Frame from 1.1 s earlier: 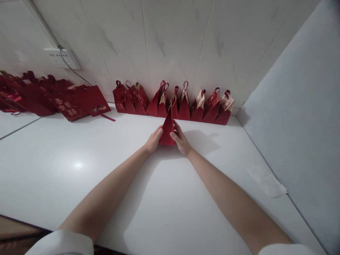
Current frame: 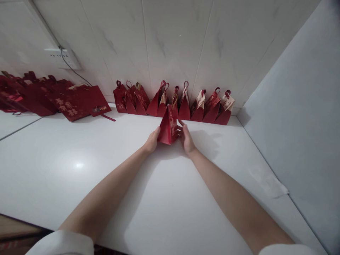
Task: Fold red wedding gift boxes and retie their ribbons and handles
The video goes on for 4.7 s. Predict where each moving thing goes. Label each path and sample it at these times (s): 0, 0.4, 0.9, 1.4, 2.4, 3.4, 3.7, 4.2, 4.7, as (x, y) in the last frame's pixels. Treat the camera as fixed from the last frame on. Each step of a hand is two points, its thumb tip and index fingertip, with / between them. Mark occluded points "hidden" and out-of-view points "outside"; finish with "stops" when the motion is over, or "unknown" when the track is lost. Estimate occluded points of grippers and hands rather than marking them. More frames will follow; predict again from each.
red gift box with gold characters and gold handle: (168, 127) (165, 131) (166, 138) (168, 153) stops
left hand: (159, 126)/(168, 126) (152, 125)/(157, 118) (165, 127)/(165, 124) (164, 142)/(171, 140) (167, 139)/(168, 140) (168, 136)/(156, 143) (169, 137)/(162, 144) (170, 138)/(164, 144) (167, 141)/(167, 140)
right hand: (185, 125)/(178, 119) (181, 125)/(178, 130) (177, 120)/(173, 111) (186, 142)/(185, 144) (190, 136)/(185, 136) (177, 138)/(167, 138) (176, 141)/(168, 140) (178, 141)/(173, 143) (177, 138)/(172, 140)

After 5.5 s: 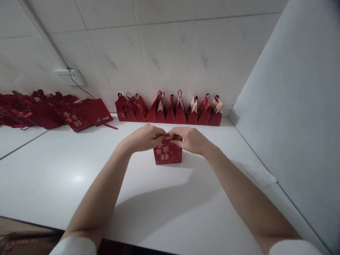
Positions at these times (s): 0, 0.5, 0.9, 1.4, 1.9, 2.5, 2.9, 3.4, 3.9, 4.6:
red gift box with gold characters and gold handle: (168, 151) (168, 152) (168, 152) (168, 150) (169, 134) (171, 137) (171, 136) (167, 131) (166, 135) (168, 135)
left hand: (164, 138)/(165, 142) (164, 139)/(163, 142) (165, 138)/(164, 143) (156, 146)/(159, 142) (162, 133)/(163, 133) (168, 144)/(166, 136) (167, 142)/(165, 137) (157, 130)/(160, 133) (156, 133)/(163, 140) (160, 138)/(166, 144)
right hand: (173, 140)/(170, 140) (171, 140)/(170, 139) (170, 139)/(170, 141) (179, 142)/(176, 139) (171, 142)/(173, 131) (176, 137)/(187, 119) (177, 136)/(185, 120) (172, 149)/(176, 128) (176, 140)/(176, 133) (172, 140)/(176, 128)

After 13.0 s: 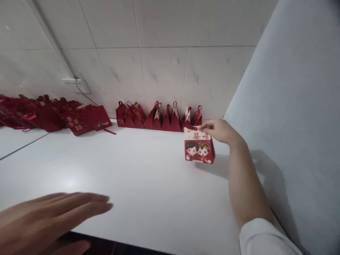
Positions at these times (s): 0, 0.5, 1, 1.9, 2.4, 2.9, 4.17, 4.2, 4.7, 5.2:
red gift box with cartoon couple and cream flap: (199, 146) (183, 170) (169, 158) (160, 164) (160, 164) (160, 164) (161, 164) (161, 164) (165, 162) (165, 177)
right hand: (203, 130)/(200, 131) (188, 156)/(180, 142) (172, 145)/(169, 145) (159, 152)/(156, 153) (161, 153)/(159, 152) (163, 153)/(161, 154) (164, 151)/(158, 151) (164, 151)/(158, 151) (167, 151)/(167, 151) (163, 158)/(155, 144)

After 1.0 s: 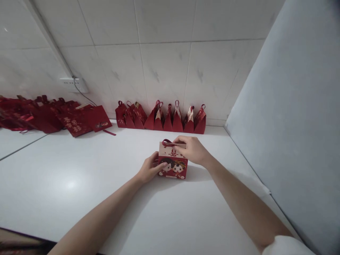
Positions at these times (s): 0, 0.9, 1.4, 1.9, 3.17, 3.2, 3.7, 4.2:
red gift box with cartoon couple and cream flap: (173, 161) (163, 167) (163, 168) (163, 168) (164, 168) (164, 168) (168, 165) (169, 183)
left hand: (168, 163)/(167, 155) (155, 154)/(154, 160) (159, 156)/(157, 159) (158, 157)/(158, 158) (153, 153)/(154, 151) (153, 153)/(154, 150) (157, 153)/(157, 146) (164, 164)/(162, 147)
right hand: (176, 147)/(173, 146) (162, 155)/(159, 155) (164, 156)/(161, 155) (166, 155)/(164, 157) (167, 154)/(160, 154) (168, 154)/(160, 154) (171, 153)/(171, 154) (167, 161)/(157, 146)

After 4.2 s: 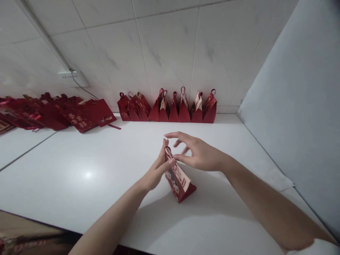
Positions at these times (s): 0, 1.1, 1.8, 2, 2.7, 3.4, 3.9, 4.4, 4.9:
red gift box with cartoon couple and cream flap: (179, 178) (170, 167) (172, 168) (175, 169) (175, 164) (171, 138) (176, 142) (175, 133) (174, 133)
left hand: (172, 158)/(169, 139) (164, 148)/(165, 155) (167, 150)/(167, 155) (171, 156)/(171, 157) (168, 150)/(168, 150) (165, 145)/(158, 135) (171, 153)/(171, 144) (165, 137)/(168, 139) (165, 139)/(164, 142)
right hand: (175, 155)/(164, 139) (188, 160)/(184, 156) (186, 152)/(186, 153) (185, 149)/(186, 151) (190, 150)/(191, 147) (180, 140)/(177, 134) (186, 144)/(184, 141) (186, 140)/(185, 143) (185, 140)/(182, 140)

